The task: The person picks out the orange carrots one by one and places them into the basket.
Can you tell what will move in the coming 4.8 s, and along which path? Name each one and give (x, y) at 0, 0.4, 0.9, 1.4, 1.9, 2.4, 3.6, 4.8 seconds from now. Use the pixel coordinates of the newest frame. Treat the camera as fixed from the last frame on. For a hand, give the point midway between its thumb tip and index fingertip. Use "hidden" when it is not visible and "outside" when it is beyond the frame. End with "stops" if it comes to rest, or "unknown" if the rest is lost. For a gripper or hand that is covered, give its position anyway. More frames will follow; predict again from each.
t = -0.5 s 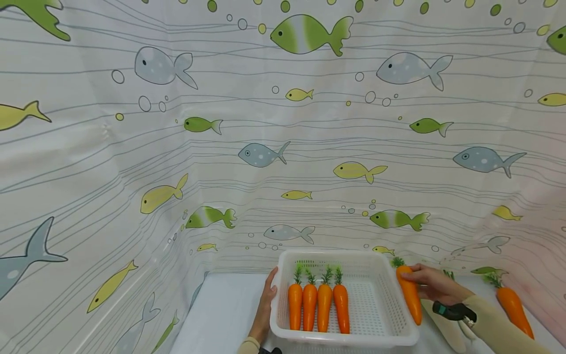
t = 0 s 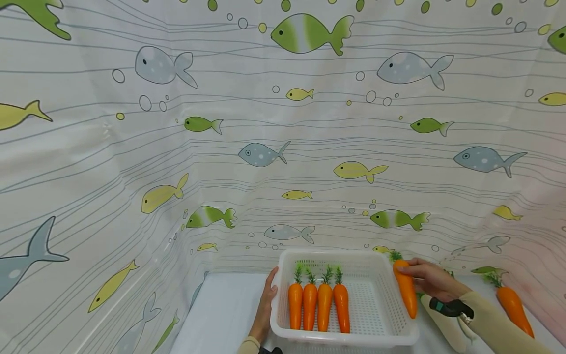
orange carrot: (406, 286) (396, 286) (384, 283) (370, 289) (362, 296) (361, 298) (359, 305) (357, 308)
right hand: (396, 269) (388, 268) (376, 265) (362, 272) (353, 279) (352, 280) (349, 289) (348, 296)

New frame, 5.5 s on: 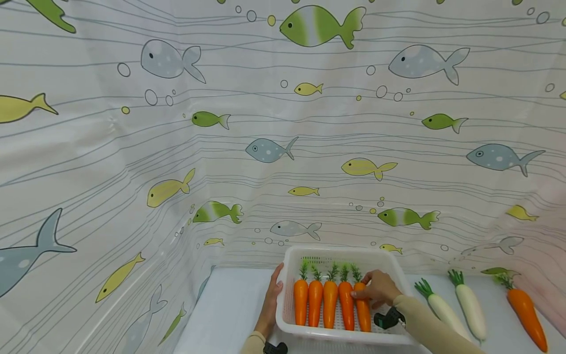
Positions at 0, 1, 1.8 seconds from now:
right hand: (353, 293) (357, 290) (403, 264)

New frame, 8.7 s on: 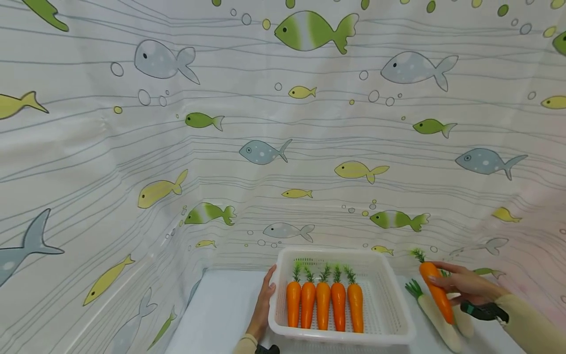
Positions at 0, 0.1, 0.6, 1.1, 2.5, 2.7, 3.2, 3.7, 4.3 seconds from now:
orange carrot: (437, 290) (434, 289) (418, 287) (402, 283) (373, 293) (375, 299) (375, 302) (374, 306) (372, 307)
right hand: (428, 273) (425, 273) (410, 271) (392, 268) (362, 278) (362, 283) (364, 290) (363, 295) (362, 300)

